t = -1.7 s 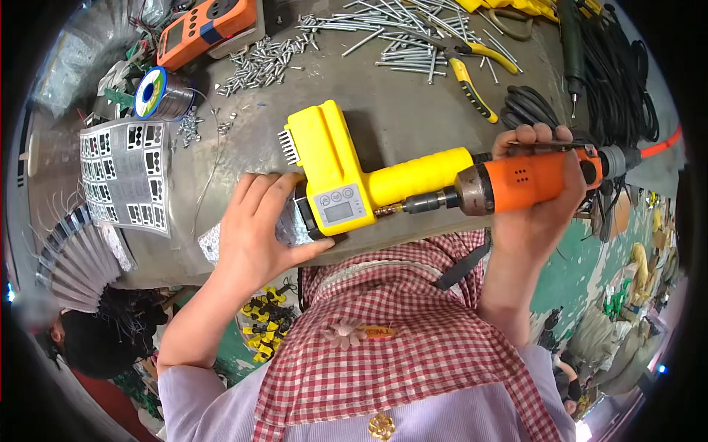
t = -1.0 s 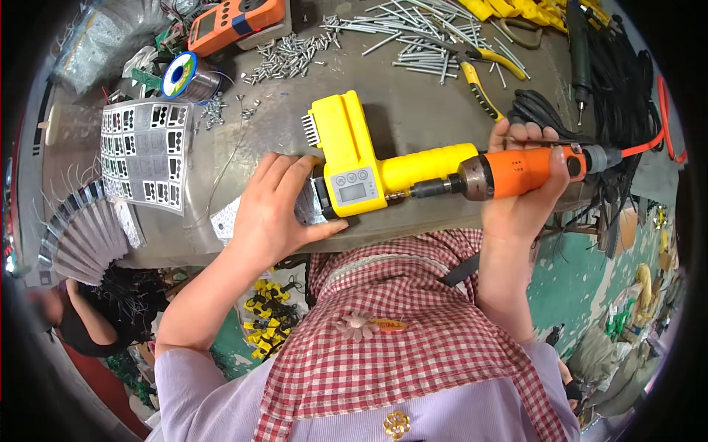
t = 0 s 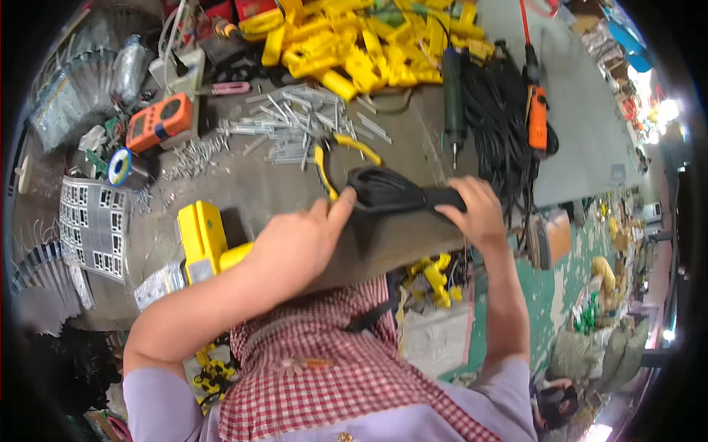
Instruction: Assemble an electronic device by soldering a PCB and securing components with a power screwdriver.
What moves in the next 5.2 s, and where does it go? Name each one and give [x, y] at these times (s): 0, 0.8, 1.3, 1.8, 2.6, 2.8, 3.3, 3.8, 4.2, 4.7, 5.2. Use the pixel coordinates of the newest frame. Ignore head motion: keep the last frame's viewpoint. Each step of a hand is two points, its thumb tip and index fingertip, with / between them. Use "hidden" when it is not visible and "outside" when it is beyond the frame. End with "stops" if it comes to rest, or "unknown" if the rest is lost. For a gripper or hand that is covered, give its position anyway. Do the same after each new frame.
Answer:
assembled yellow device with display: [206, 250] [172, 379] [163, 365] [163, 345] hidden hidden hidden hidden hidden hidden hidden
bundled black power cord: [404, 194] [189, 399] [155, 386] [220, 339] [220, 339] hidden hidden hidden hidden hidden hidden
bubble-wrapped metal heating plate: hidden hidden hidden hidden [104, 291] [224, 268] [196, 276] [219, 259] [215, 273] [230, 261] [230, 261]
black plastic collar: hidden hidden hidden hidden hidden hidden [255, 242] [311, 226] [279, 256] [269, 243] [269, 243]
yellow plastic housing half: hidden hidden hidden hidden hidden hidden hidden hidden [347, 67] [261, 167] [210, 181]
left hand: [323, 238]/[342, 191] [143, 415]/[146, 396] [135, 376]/[140, 370] [130, 349]/[123, 352] [134, 307]/[111, 290] [226, 299]/[202, 250] [257, 261]/[255, 250] [296, 230]/[294, 227] [287, 270]/[275, 226] [217, 202]/[247, 189] [203, 209]/[207, 192]
right hand: [442, 209]/[451, 179] [188, 410]/[192, 392] [216, 341]/[215, 331] [241, 343]/[237, 332] [140, 216]/[145, 201] [256, 85]/[261, 82] [287, 145]/[283, 133] [313, 246]/[319, 191] [309, 107]/[311, 101] [320, 185]/[299, 156] [398, 131]/[398, 124]

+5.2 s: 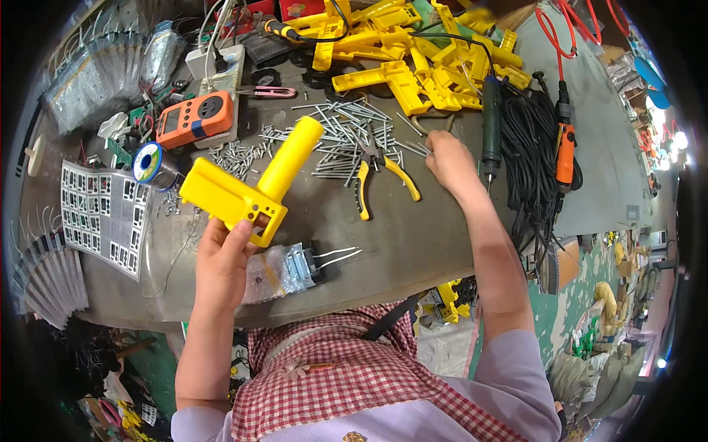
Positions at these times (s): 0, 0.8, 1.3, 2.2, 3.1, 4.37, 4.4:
bubble-wrapped metal heating plate: [265, 275] [265, 275] [265, 275] [265, 275] [265, 275] [242, 281] [243, 280]
yellow plastic housing half: [250, 193] [273, 212] [267, 197] [126, 180] [230, 184] [344, 231] [343, 233]
long steel screw: [420, 148] [373, 175] [315, 210] hidden hidden hidden hidden
left hand: [240, 222]/[243, 203] [290, 253]/[290, 216] [267, 227]/[267, 193] [132, 196]/[126, 164] [241, 216]/[236, 180] [321, 286]/[309, 235] [322, 287]/[309, 235]
right hand: [434, 153]/[433, 146] [325, 236]/[302, 223] [340, 222]/[321, 204] [255, 195]/[250, 187] [313, 163]/[326, 139] [384, 254]/[363, 221] [383, 254]/[363, 221]

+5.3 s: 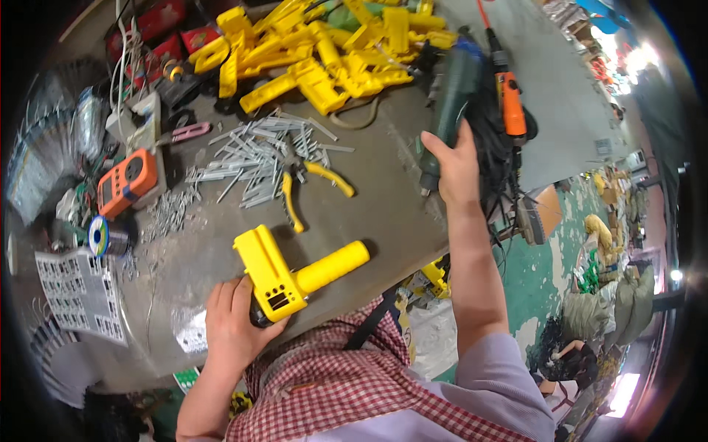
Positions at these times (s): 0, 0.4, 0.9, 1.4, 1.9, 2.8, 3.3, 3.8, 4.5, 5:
bubble-wrapped metal heating plate: [205, 325] [203, 324] [199, 327] [208, 327] [208, 317] [220, 323] stops
black plastic collar: [258, 313] [263, 317] [258, 318] [261, 309] [253, 301] [252, 299] [254, 308] stops
yellow plastic housing half: [282, 276] [286, 283] [280, 286] [274, 282] [270, 282] [268, 281] [262, 289] stops
long steel screw: hidden [317, 306] [313, 313] [317, 301] [315, 298] [325, 282] hidden hidden hidden hidden
dark green electric screwdriver: [451, 110] [410, 199] [397, 233] [399, 225] [410, 246] [409, 245] [451, 160] hidden hidden [417, 150]
green sticker sheet: [187, 379] [187, 379] [187, 379] [187, 379] [187, 379] [187, 379] [187, 379] [187, 383] [176, 385] [155, 392]
left hand: [280, 316]/[249, 280] [280, 322]/[255, 283] [278, 324]/[253, 286] [292, 321]/[252, 282] [265, 315]/[247, 276] [269, 312]/[251, 265] [188, 306]/[179, 277] [210, 375]/[204, 365] [212, 368]/[205, 363] [162, 354]/[162, 356]
right hand: [425, 132]/[441, 104] [449, 165]/[417, 148] [442, 199]/[415, 180] [449, 198]/[422, 171] [456, 212]/[425, 182] [457, 224]/[438, 195] [451, 129]/[435, 130] [218, 377]/[202, 373] [205, 365]/[200, 363] [306, 220]/[306, 213]

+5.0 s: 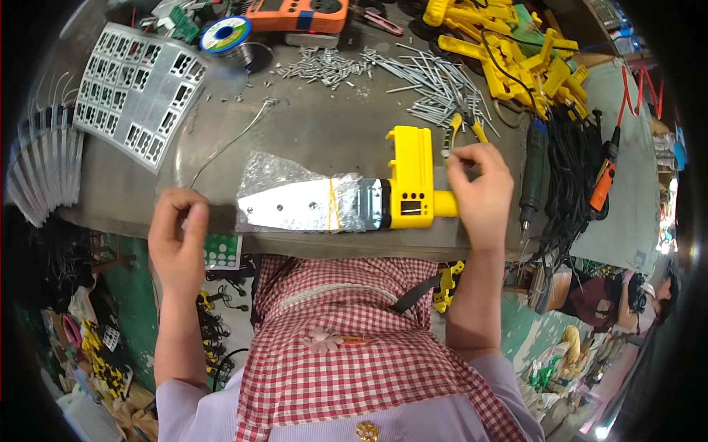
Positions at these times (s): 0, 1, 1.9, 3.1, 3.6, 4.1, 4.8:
bubble-wrapped metal heating plate: [312, 204] [262, 192] [284, 196] [284, 196] [284, 196] [284, 196] [267, 196]
yellow plastic housing half: [416, 188] [373, 211] [378, 203] [378, 203] [378, 203] [378, 203] [383, 199]
green circuit board with wires and heatsink: hidden hidden [209, 1] [438, 203] hidden hidden hidden
left hand: [202, 205]/[200, 208] [373, 178]/[369, 165] [188, 2]/outside [424, 159]/[430, 165] [344, 141]/[384, 107] [376, 163]/[381, 154] [347, 205]/[365, 189]
right hand: [457, 159]/[461, 154] [384, 211]/[392, 195] [430, 167]/[430, 159] [434, 198]/[453, 170] [406, 171]/[403, 151] [409, 170]/[409, 159] [438, 175]/[436, 168]

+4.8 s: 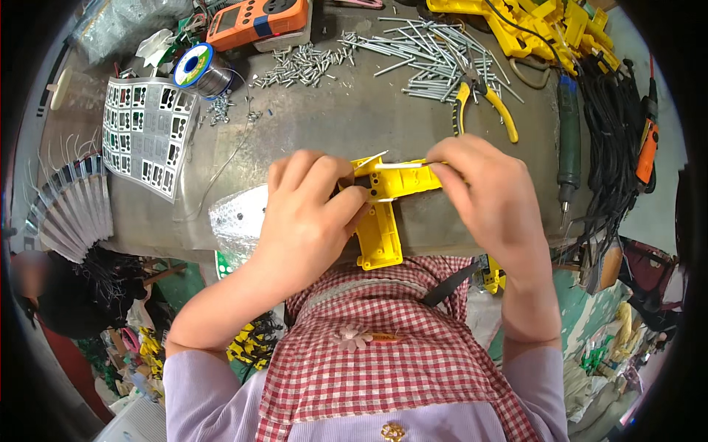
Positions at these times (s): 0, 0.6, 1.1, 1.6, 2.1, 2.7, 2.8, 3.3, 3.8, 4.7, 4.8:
bubble-wrapped metal heating plate: [257, 215] [263, 200] [265, 211] [262, 211] [252, 213] [256, 215] [254, 214] [245, 216] [247, 213] [248, 219] [248, 219]
black plastic collar: hidden [328, 188] [333, 199] [334, 200] [328, 202] hidden hidden hidden hidden [318, 205] [318, 205]
yellow plastic housing half: [384, 199] [378, 214] [377, 216] [376, 210] [369, 202] stops
green circuit board with wires and heatsink: hidden [452, 197] [452, 197] [452, 197] [440, 196] [428, 195] [426, 196] [396, 201] [387, 196] [387, 198] [382, 194]
left hand: [348, 209]/[360, 192] [340, 244]/[322, 186] [333, 229]/[272, 149] [333, 230]/[256, 149] [359, 231]/[327, 146] [355, 191]/[355, 182] [354, 195]/[353, 183] [341, 185]/[355, 152] [343, 178]/[343, 151] [367, 135]/[359, 135] [357, 154]/[351, 151]
right hand: [443, 164]/[441, 156] [357, 208]/[356, 199] [351, 201]/[355, 196] [349, 205]/[351, 191] [370, 194]/[343, 137] [441, 210]/[443, 184] [437, 207]/[436, 186] [405, 219]/[403, 185] [386, 277]/[367, 228] [383, 268]/[361, 230] [380, 259]/[358, 223]

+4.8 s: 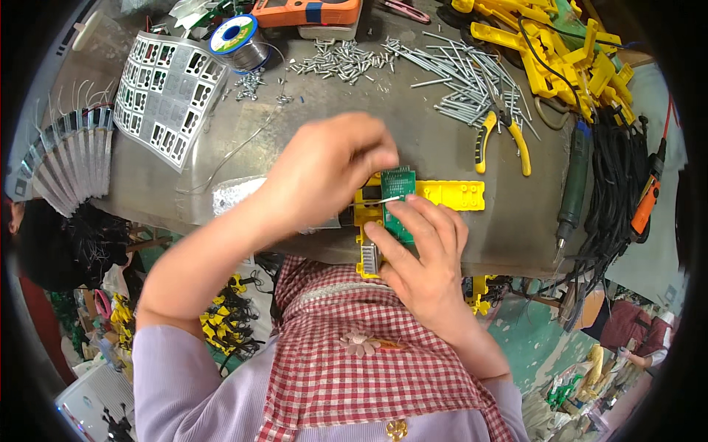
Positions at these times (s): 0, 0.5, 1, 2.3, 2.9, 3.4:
green circuit board with wires and heatsink: [398, 203] [400, 184] [391, 146] stops
black and yellow soldering iron: hidden outside hidden [543, 95] [500, 132] [499, 134]
left hand: [386, 160]/[380, 156] [190, 180]/[190, 165] [289, 263]/[273, 198] [343, 163]/[352, 154] [365, 163]/[374, 152] [371, 164]/[377, 153]
right hand: [384, 266]/[373, 227] [389, 257]/[400, 200] [358, 295]/[369, 268] [578, 86]/[562, 84] [542, 115]/[526, 118] [541, 114]/[525, 123]

